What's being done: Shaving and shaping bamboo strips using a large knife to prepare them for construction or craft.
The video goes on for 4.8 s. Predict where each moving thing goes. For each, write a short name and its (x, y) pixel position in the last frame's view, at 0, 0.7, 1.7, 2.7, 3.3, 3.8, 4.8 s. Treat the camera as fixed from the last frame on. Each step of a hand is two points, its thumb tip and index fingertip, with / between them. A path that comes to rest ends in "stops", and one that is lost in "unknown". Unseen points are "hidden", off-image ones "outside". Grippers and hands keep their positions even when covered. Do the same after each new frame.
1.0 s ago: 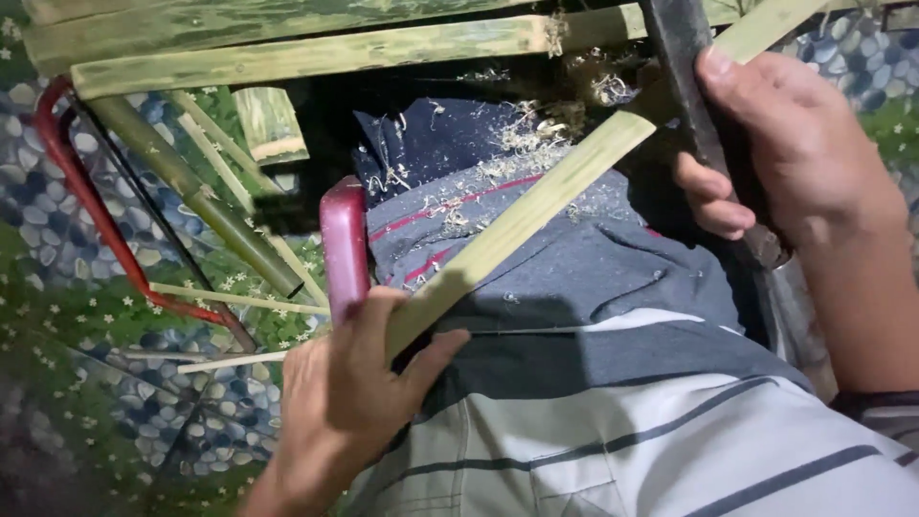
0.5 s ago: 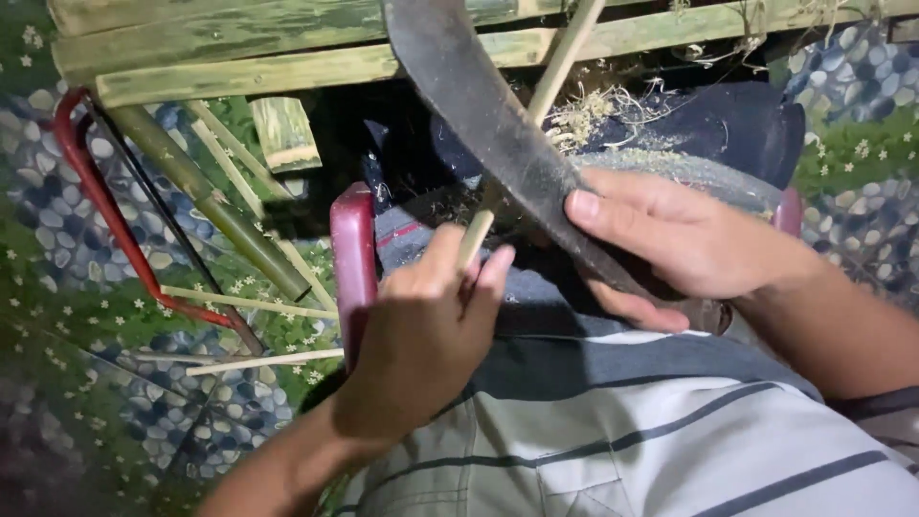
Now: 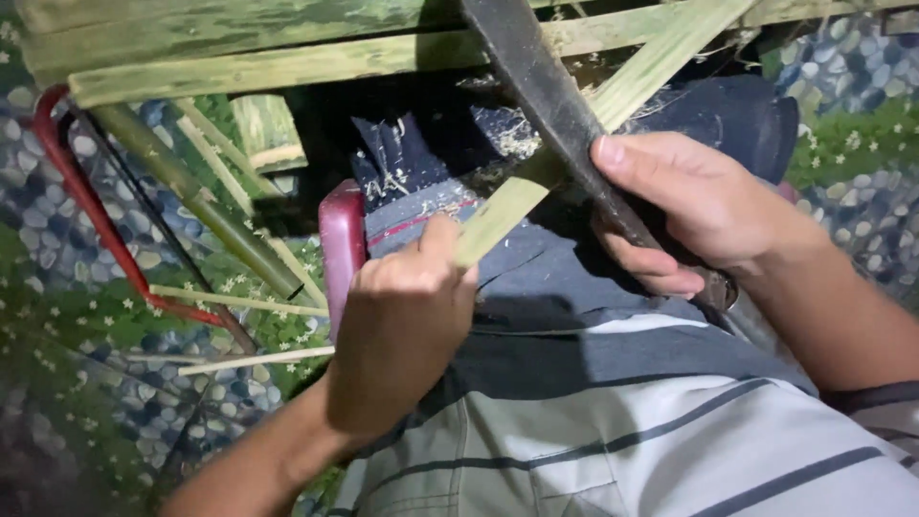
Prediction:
large curved knife: (577, 136) (563, 140) (625, 130) (549, 167) (584, 155) (793, 111) hidden
pale flat bamboo strip: (603, 112) (583, 115) (565, 156) (584, 141) (606, 120) (536, 182) (17, 296)
left hand: (456, 254)/(461, 253) (482, 272)/(470, 288) (499, 301)/(480, 326) (493, 288)/(471, 294) (498, 281)/(472, 294) (418, 382)/(400, 376) (225, 321)/(233, 361)
right hand: (598, 160)/(610, 230) (602, 186)/(590, 226) (632, 147)/(642, 218) (590, 202)/(617, 265) (613, 187)/(607, 246) (810, 26)/(794, 130) (765, 41)/(752, 121)

